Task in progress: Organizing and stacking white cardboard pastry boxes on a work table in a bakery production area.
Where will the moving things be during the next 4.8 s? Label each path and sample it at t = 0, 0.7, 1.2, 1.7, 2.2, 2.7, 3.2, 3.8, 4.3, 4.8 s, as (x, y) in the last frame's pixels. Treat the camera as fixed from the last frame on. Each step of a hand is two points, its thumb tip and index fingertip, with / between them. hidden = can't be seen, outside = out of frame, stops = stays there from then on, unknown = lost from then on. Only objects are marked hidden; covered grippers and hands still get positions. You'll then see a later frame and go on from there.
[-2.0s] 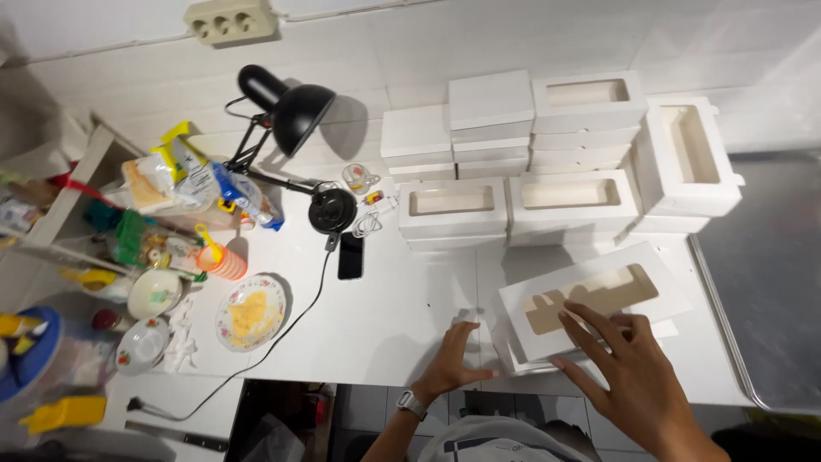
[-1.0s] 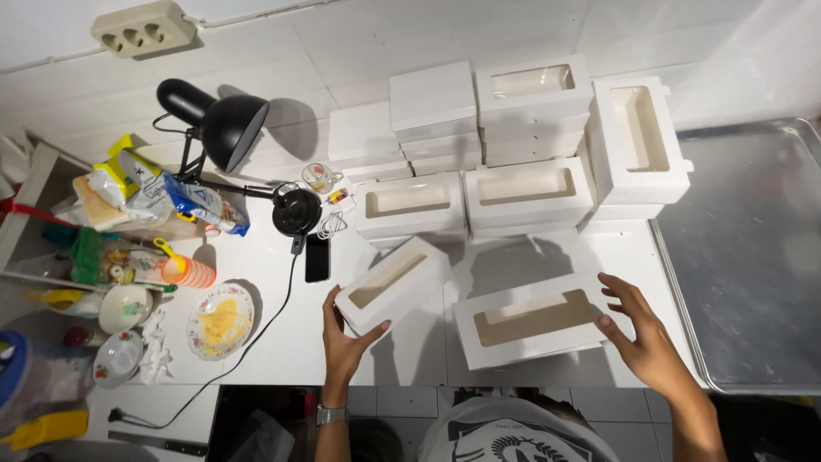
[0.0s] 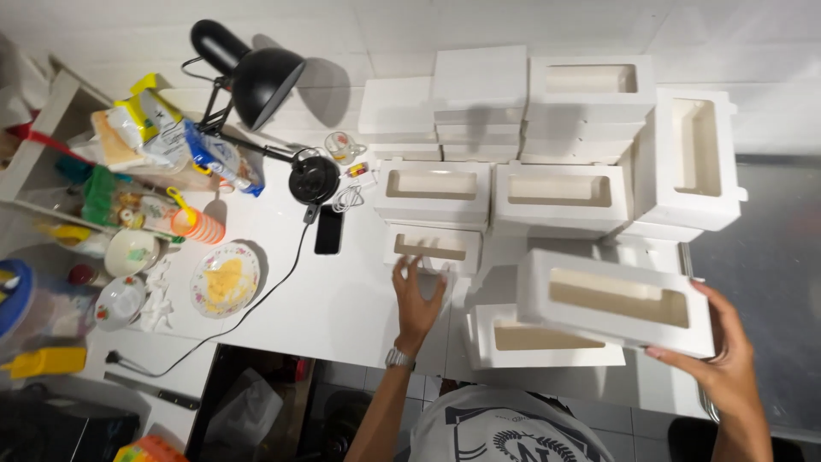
white window pastry box: (616, 303) (552, 257) (541, 263) (541, 263) (541, 259) (544, 256) (547, 255) (547, 255) hidden hidden
white window pastry box: (545, 340) (541, 374) (555, 360) (424, 250) (426, 247) (436, 246) stops
white window pastry box: hidden hidden hidden (528, 362) (528, 362) (528, 362) (528, 362) (546, 334) (559, 248) (561, 248)
left hand: (448, 281)/(423, 253) (487, 362)/(482, 319) (507, 386)/(487, 307) (390, 281)/(367, 228) (419, 274)/(361, 239) (414, 248)/(382, 248) (413, 245)/(423, 268) (457, 314)/(477, 309) (517, 264)/(487, 264) (514, 267)/(495, 270)
right hand: (648, 357)/(686, 288) (580, 293)/(616, 266) (641, 358)/(616, 349) (633, 328)/(604, 334) (570, 294)/(572, 269) (575, 284)/(579, 262) (498, 277)/(493, 255) (587, 380)/(593, 311) (599, 283)/(632, 245) (605, 271)/(618, 264)

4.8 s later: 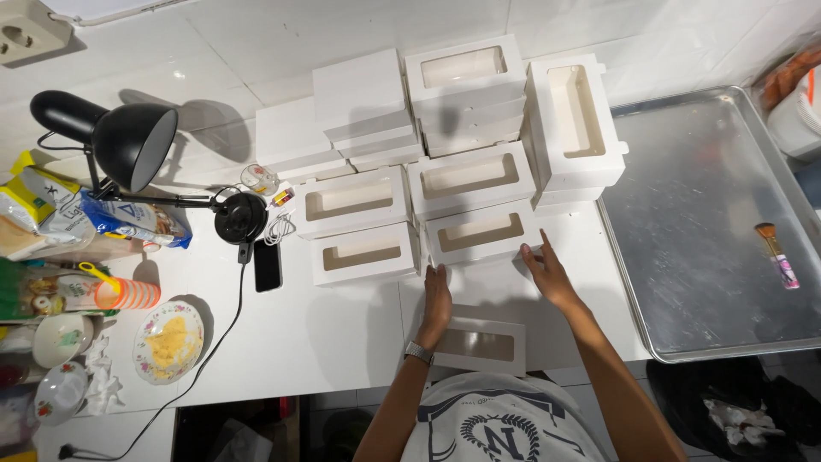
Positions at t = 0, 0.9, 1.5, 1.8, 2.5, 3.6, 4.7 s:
white window pastry box: (477, 346) (555, 296) (553, 292) (503, 303) (335, 283) (342, 251) (337, 254)
left hand: (436, 266)/(426, 270) (520, 347)/(508, 321) (505, 324)/(479, 305) (472, 325)/(448, 311) (285, 315)/(284, 303) (276, 276)/(307, 262) (282, 277)/(301, 270)
right hand: (523, 250)/(539, 238) (581, 314)/(604, 305) (590, 298)/(607, 290) (550, 311)/(559, 306) (400, 284)/(409, 264) (401, 272)/(411, 260) (410, 271)/(414, 262)

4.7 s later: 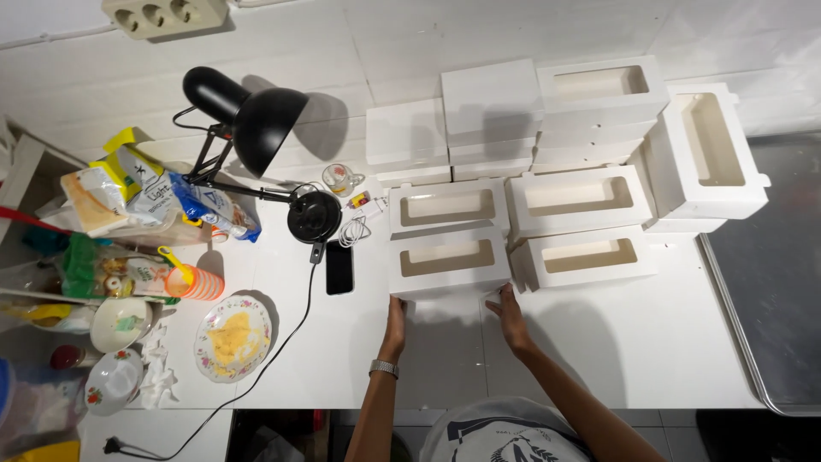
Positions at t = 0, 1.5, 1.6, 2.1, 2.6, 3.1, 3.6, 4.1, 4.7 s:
white window pastry box: (590, 257) (595, 265) (628, 289) (688, 319) stops
white window pastry box: (449, 261) (391, 354) stops
stack of white window boxes: (448, 207) (448, 207) (448, 207) (448, 207) (443, 213) (458, 251) (472, 276) (492, 302) (533, 332)
left hand: (391, 280)/(396, 275) (567, 257)/(538, 260) (597, 271)/(564, 273) (561, 324)/(553, 316) (388, 180)/(383, 202) (413, 209)/(407, 220) (440, 225)/(436, 228) (468, 243)/(463, 241) (316, 280)/(321, 284)
right hand: (514, 285)/(506, 277) (675, 262)/(658, 262) (703, 285)/(686, 286) (716, 306)/(695, 305) (504, 249)/(502, 252) (516, 278)/(502, 277) (525, 319)/(511, 306) (533, 347)/(531, 331) (505, 424)/(511, 409)

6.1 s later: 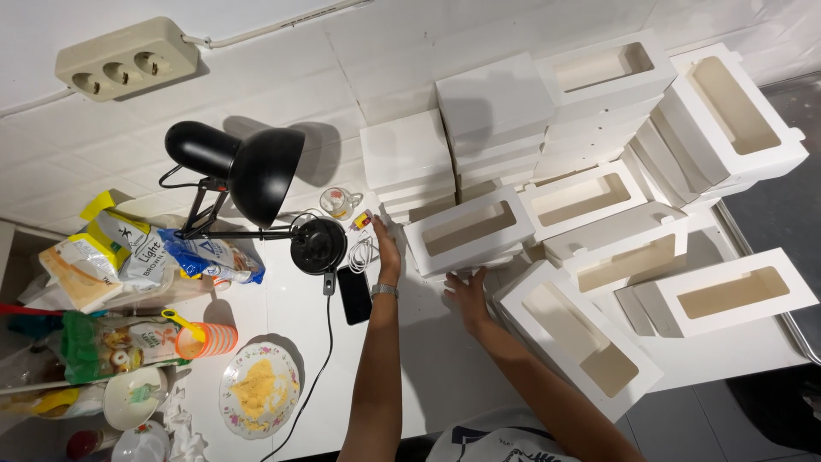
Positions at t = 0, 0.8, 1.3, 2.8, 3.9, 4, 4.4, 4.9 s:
white window pastry box: (468, 228) (465, 211) stops
white window pastry box with tabs: (618, 254) (618, 254) (618, 254) (630, 247) (406, 379) (427, 366) (561, 313) (569, 336)
white window pastry box with tabs: (580, 200) (580, 200) (580, 200) (580, 200) (570, 214) (572, 214) (588, 215) (558, 280)
left hand: (374, 216)/(377, 216) (450, 255)/(395, 226) (451, 256)/(405, 243) (634, 263)/(571, 265) (412, 460)/(395, 443) (427, 447)/(406, 430) (516, 371)/(484, 341) (492, 352)/(468, 326)
right hand: (444, 269)/(484, 264) (461, 269)/(486, 264) (528, 197)/(526, 201) (707, 224)/(704, 215) (595, 254)/(568, 189) (595, 259)/(564, 191) (610, 257)/(583, 191) (624, 330)/(568, 249)

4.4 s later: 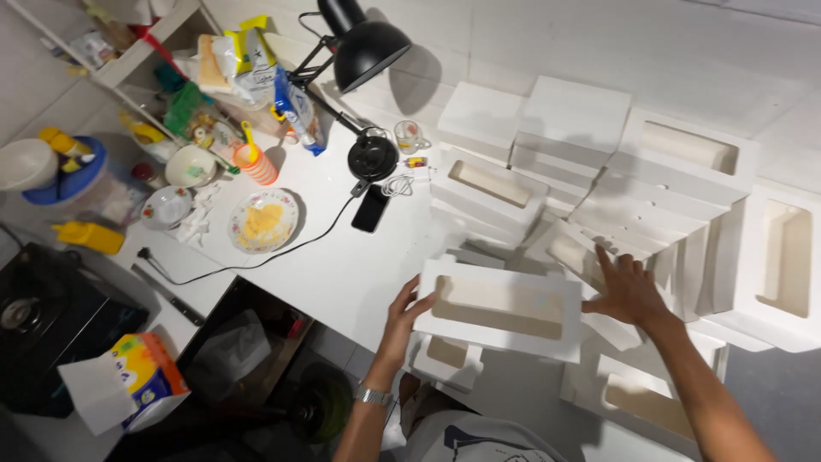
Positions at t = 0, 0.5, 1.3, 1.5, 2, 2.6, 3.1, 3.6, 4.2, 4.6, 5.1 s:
white window pastry box: (648, 404) (648, 404) (648, 404) (648, 404) (648, 404) (648, 404) (750, 429) (733, 420) (660, 455) outside outside
stack of white window boxes: (448, 354) (448, 354) (448, 354) (448, 354) (448, 354) (491, 321) (576, 347) (597, 330) (566, 336) (604, 302) (628, 272)
white window pastry box with tabs: (500, 308) (493, 328) (372, 295) (346, 289) (367, 300) stops
white window pastry box with tabs: (590, 269) (512, 268) (426, 277) (328, 253) (341, 262) (343, 271) stops
left hand: (427, 297)/(425, 272) (421, 269)/(423, 255) (374, 238)/(384, 210) (288, 246)/(294, 232) (318, 265)/(316, 256) (468, 334)/(477, 312) (561, 345)/(539, 330) (583, 327)/(557, 303) (558, 352)/(538, 326) (602, 320)/(570, 298) (644, 287)/(573, 289)
right hand: (579, 308)/(598, 243) (526, 328)/(528, 235) (494, 306)/(538, 283) (388, 261)/(425, 236) (460, 298)/(464, 276) (534, 352)/(544, 323) outside/(763, 388) (709, 445)/(740, 386) outside/(647, 409) outside/(655, 441) outside/(649, 433)

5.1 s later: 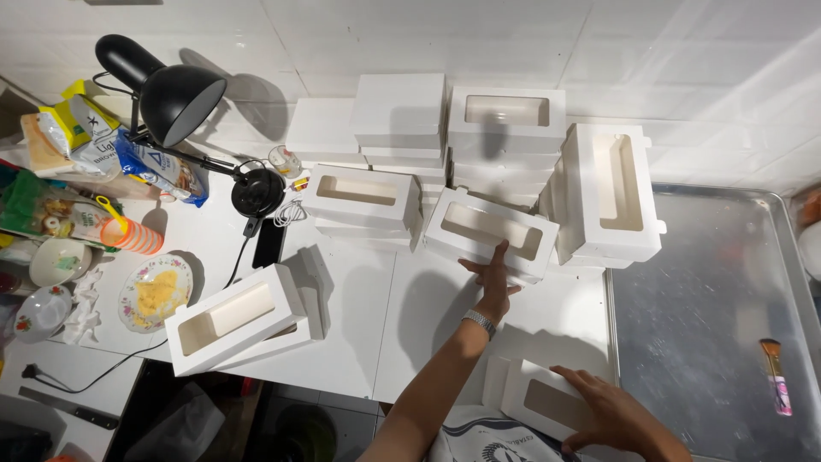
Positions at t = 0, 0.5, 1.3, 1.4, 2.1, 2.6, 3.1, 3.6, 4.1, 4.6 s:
white window pastry box: (538, 339) (538, 339) (538, 339) (538, 339) (538, 339) (538, 339) (538, 339) (538, 339) (538, 339) (524, 383)
white window pastry box: (564, 406) (565, 406) (565, 406) (565, 406) (553, 385) (538, 336) (488, 326) (480, 329) (483, 202) (490, 201)
left hand: (505, 242)/(459, 261) (441, 235)/(405, 241) (435, 229)/(424, 252) (428, 231)/(419, 253) (316, 216)/(322, 224) (377, 253)/(382, 250) (451, 327)/(462, 316) (461, 316)/(463, 297) (457, 231)/(443, 237) (444, 224)/(428, 218)
right hand: (562, 448)/(554, 370) (536, 292)/(554, 270) (515, 275)/(537, 258) (517, 307)/(535, 281) (575, 439)/(573, 356) (555, 391)/(565, 332) (523, 358)/(546, 300) (508, 356)/(513, 307) (559, 345)/(554, 330) (551, 418)/(551, 353)

